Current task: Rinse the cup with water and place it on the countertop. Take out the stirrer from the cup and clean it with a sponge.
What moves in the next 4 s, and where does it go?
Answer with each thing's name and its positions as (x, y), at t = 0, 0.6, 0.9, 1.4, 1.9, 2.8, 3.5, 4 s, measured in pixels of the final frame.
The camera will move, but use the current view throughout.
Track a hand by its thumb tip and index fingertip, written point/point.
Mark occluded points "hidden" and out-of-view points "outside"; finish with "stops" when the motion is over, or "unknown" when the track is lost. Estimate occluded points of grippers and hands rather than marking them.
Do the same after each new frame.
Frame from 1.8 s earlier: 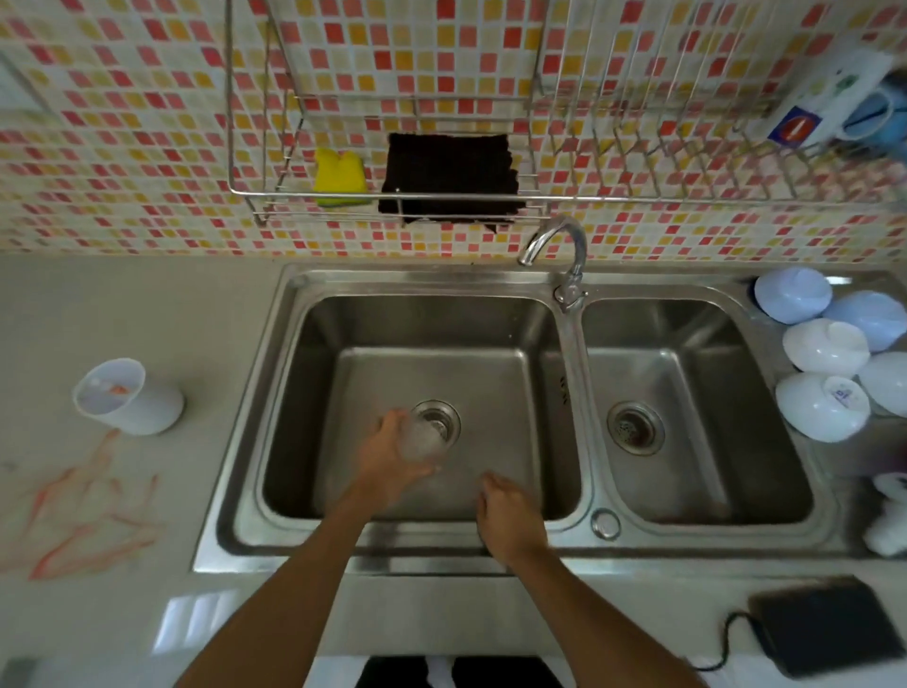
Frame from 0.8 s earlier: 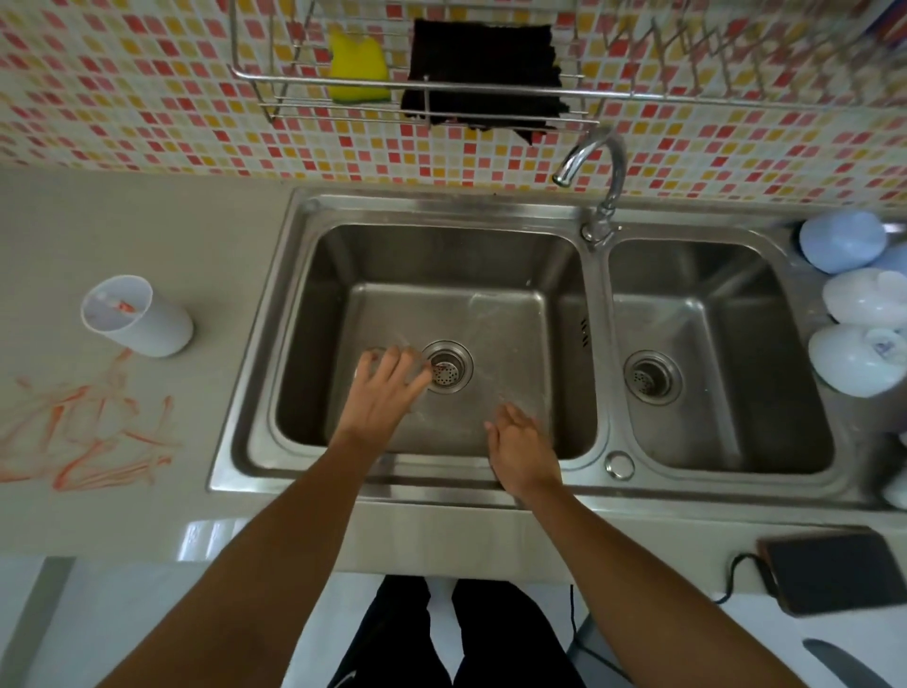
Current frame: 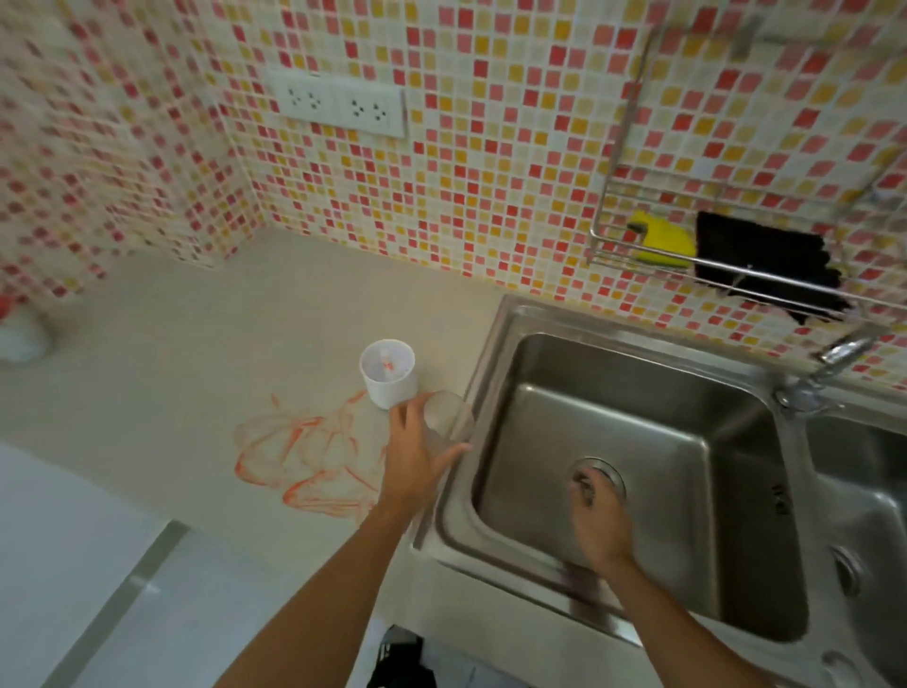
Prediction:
clear plastic cup: (445, 420) (416, 423) stops
white plastic cup: (388, 373) (388, 373) (388, 373) (393, 377) (394, 371) (385, 363) stops
small white stirrer: (388, 366) (388, 366) (388, 366) (390, 368) (391, 361) (377, 355) (378, 315) (477, 299)
left hand: (472, 442)/(429, 392) (383, 389)/(370, 369) (381, 348)/(391, 336) (386, 366)/(390, 360) (385, 365)/(387, 349) (374, 344)/(381, 351) (370, 301)/(373, 295) (462, 281)/(464, 272)
right hand: (572, 487)/(576, 473) (466, 390)/(480, 370) (407, 354)/(420, 335) (419, 361)/(410, 367) (422, 356)/(416, 359) (366, 379)/(390, 333) (378, 376)/(416, 309) (529, 308)/(546, 274)

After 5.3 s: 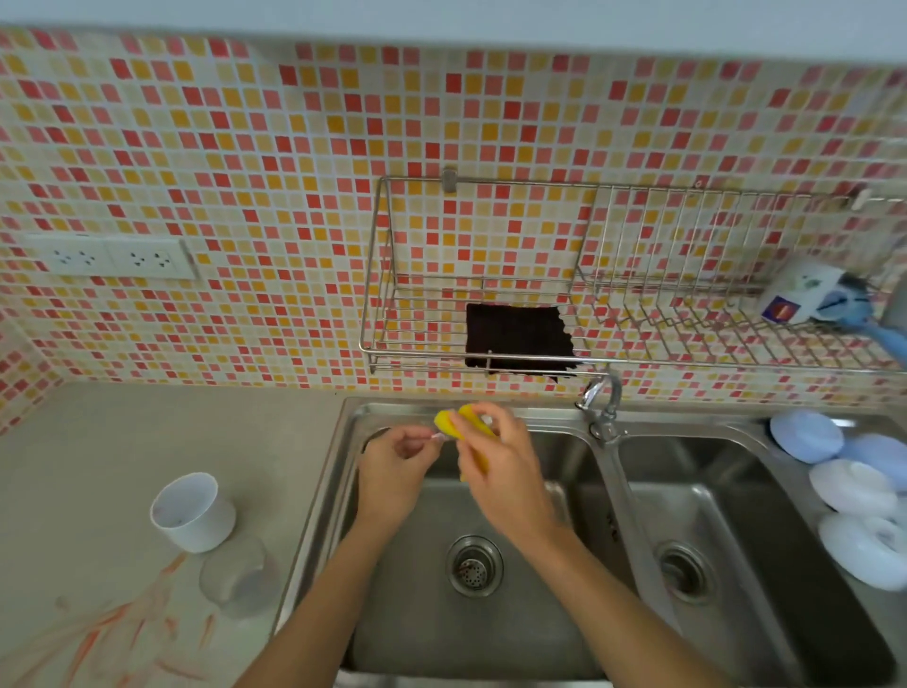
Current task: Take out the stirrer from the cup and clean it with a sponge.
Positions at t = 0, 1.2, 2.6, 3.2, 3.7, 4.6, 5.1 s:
small white stirrer: (439, 436) (499, 464) (506, 444) (511, 450) (524, 450) (540, 455) (575, 447)
yellow sponge: (462, 427) (523, 462) (527, 436) (511, 440) (541, 443) (618, 461) (599, 440)
left hand: (438, 438)/(435, 433) (491, 458)/(496, 464) (492, 451)/(498, 447) (509, 461)/(510, 451) (505, 436)/(515, 458) (525, 448)/(528, 448) (565, 442)/(565, 437)
right hand: (463, 446)/(451, 412) (517, 491)/(510, 448) (531, 465)/(524, 425) (522, 467)/(516, 442) (547, 463)/(547, 438) (617, 468)/(621, 455) (604, 446)/(611, 422)

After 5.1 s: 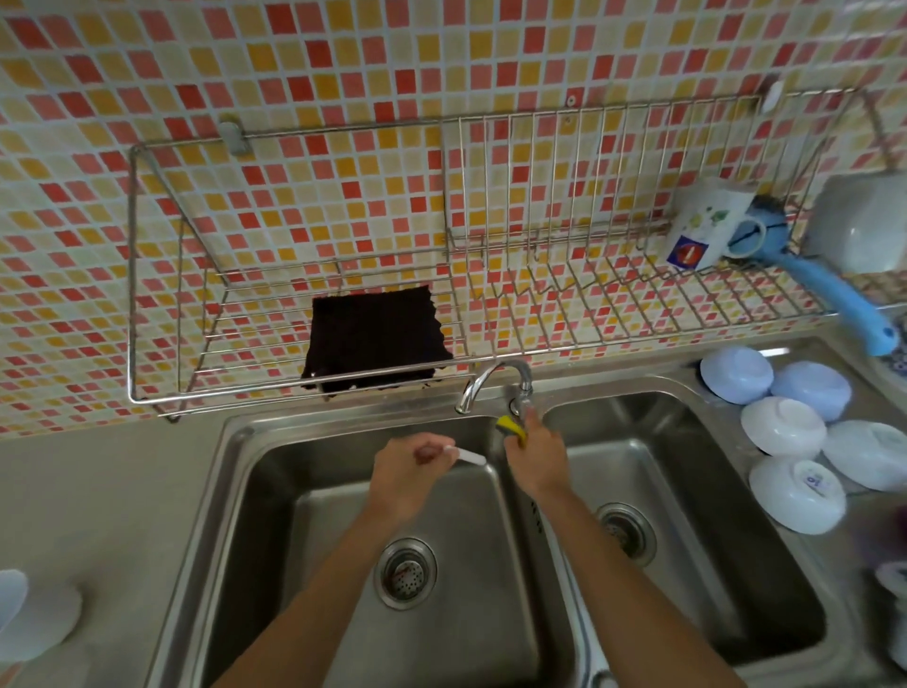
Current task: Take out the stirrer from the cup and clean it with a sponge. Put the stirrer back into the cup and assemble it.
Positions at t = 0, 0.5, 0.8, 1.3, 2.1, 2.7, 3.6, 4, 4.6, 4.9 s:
small white stirrer: (466, 455) (481, 438) (474, 440) (474, 447) (409, 466) (433, 464) (398, 517) (357, 555) (234, 529) (145, 533)
yellow sponge: (510, 427) (538, 439) (553, 454) (536, 455) (461, 448) (498, 433) (485, 493) (468, 532) (244, 319) (242, 348)
left hand: (454, 452)/(455, 445) (475, 429)/(474, 422) (462, 428)/(463, 419) (459, 437)/(464, 422) (393, 459)/(394, 447) (415, 456)/(418, 446) (398, 524)/(399, 523) (363, 553)/(361, 559) (221, 525)/(223, 521) (123, 523)/(131, 518)
right hand: (513, 436)/(521, 405) (542, 451)/(547, 428) (557, 462)/(575, 431) (543, 462)/(539, 434) (452, 450)/(448, 464) (491, 425)/(495, 460) (474, 493)/(476, 501) (455, 530)/(471, 535) (226, 308)/(261, 292) (263, 340)/(268, 332)

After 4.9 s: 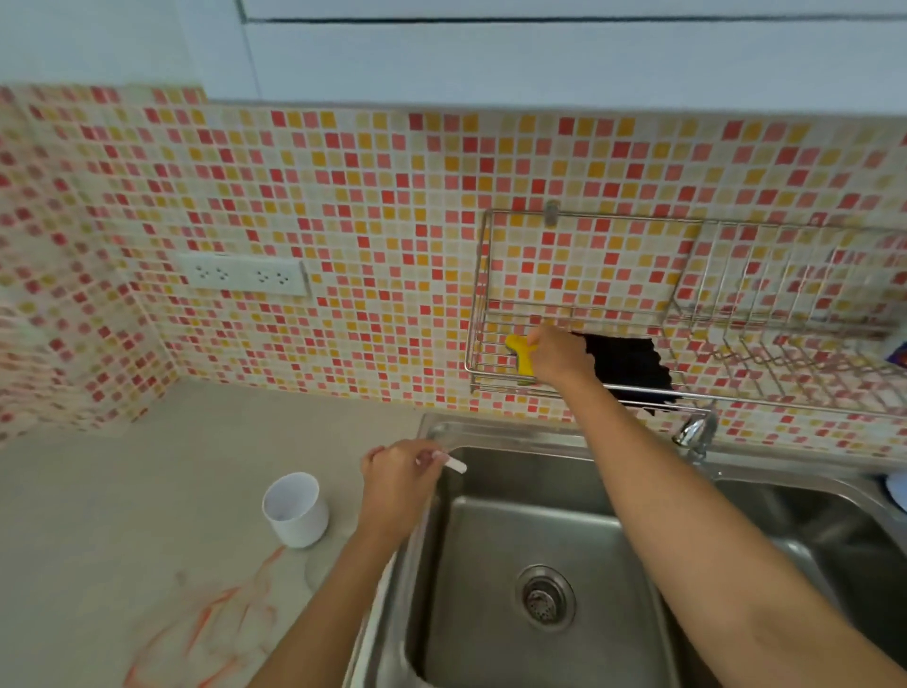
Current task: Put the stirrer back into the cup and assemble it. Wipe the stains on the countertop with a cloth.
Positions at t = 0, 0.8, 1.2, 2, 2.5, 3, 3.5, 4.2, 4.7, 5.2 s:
clear plastic cup: (322, 567) (322, 567) (322, 567) (328, 570) (324, 505) (302, 526) (292, 544) hidden hidden hidden
white plastic cup: (296, 511) (296, 507) (296, 505) (378, 489) (362, 498) (306, 494) (304, 514) (315, 520) stops
small white stirrer: (452, 462) (278, 504) (281, 497) (364, 452) (323, 501) hidden hidden hidden hidden hidden
left hand: (442, 451)/(443, 450) (268, 496)/(274, 492) (273, 485)/(279, 482) (329, 607)/(322, 525) (335, 537)/(324, 490) (325, 542)/(304, 482) (324, 553)/(316, 496) (330, 434)/(309, 390) (531, 377)/(506, 328) (535, 382)/(505, 330)
right hand: (539, 351)/(534, 347) (292, 520)/(302, 478) (289, 522)/(303, 475) (365, 467)/(388, 458) (355, 484)/(369, 469) (292, 519)/(297, 469) (284, 515)/(314, 487) (434, 436)/(456, 406) (571, 335)/(611, 315) (603, 354)/(600, 353)

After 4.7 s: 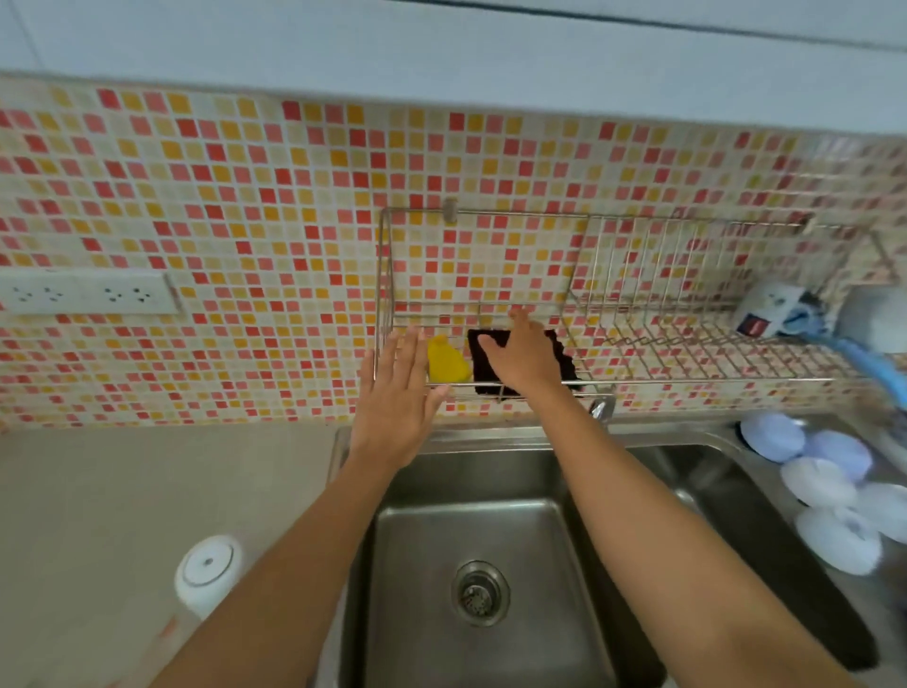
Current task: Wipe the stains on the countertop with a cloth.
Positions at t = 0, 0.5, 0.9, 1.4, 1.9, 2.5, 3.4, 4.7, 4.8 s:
white plastic cup: (213, 576) (213, 576) (213, 576) (210, 585) (225, 570) (55, 534) outside (4, 504) (11, 496)
black cloth: (522, 362) (537, 359) (515, 337) (388, 523) outside (198, 675) outside outside outside
left hand: (445, 384)/(415, 335) (450, 388)/(414, 337) (443, 401)/(409, 344) (241, 590)/(199, 516) (234, 622)/(223, 543) (84, 570)/(53, 509) (8, 588)/outside (36, 533)/outside (42, 524)/(3, 476)
right hand: (481, 334)/(517, 311) (513, 350)/(509, 348) (531, 313)/(534, 306) (375, 514)/(369, 485) outside/(239, 687) outside/(140, 635) outside/(149, 663) outside/(26, 671) outside

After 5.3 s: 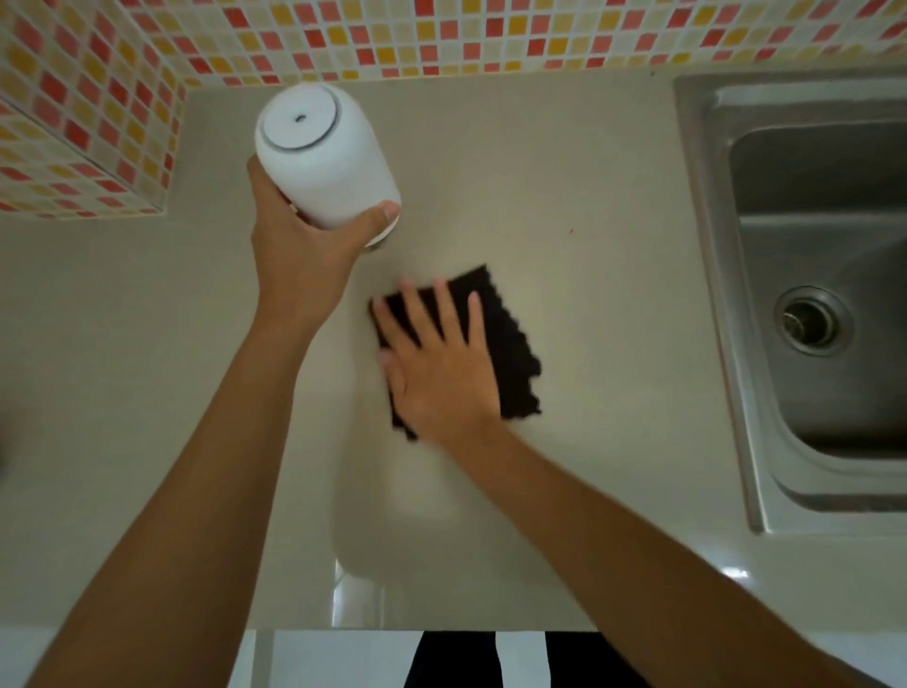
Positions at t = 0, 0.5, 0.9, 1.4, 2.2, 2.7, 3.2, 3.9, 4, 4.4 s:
white plastic cup: (326, 159) (284, 151) (224, 89) (239, 111) (336, 149) (340, 132) (384, 134) (376, 187) (364, 202) (420, 228)
black cloth: (455, 350) (592, 225) (419, 350) (440, 489) (548, 222) (541, 225) (656, 366) (592, 263) (642, 289) (596, 362)
left hand: (392, 204)/(287, 129) (353, 202)/(250, 114) (307, 134)/(181, 56) (320, 160)/(199, 80) (398, 207)/(296, 107) (407, 189)/(297, 92) (454, 197)/(345, 84) (447, 244)/(338, 143) (433, 255)/(328, 159) (479, 274)/(385, 193)
right hand: (388, 349)/(387, 300) (541, 195)/(555, 155) (353, 363)/(332, 322) (373, 544)/(335, 500) (489, 199)/(497, 157) (469, 220)/(469, 180) (584, 352)/(591, 302) (533, 251)/(539, 211) (584, 266)/(596, 221) (527, 354)/(526, 301)

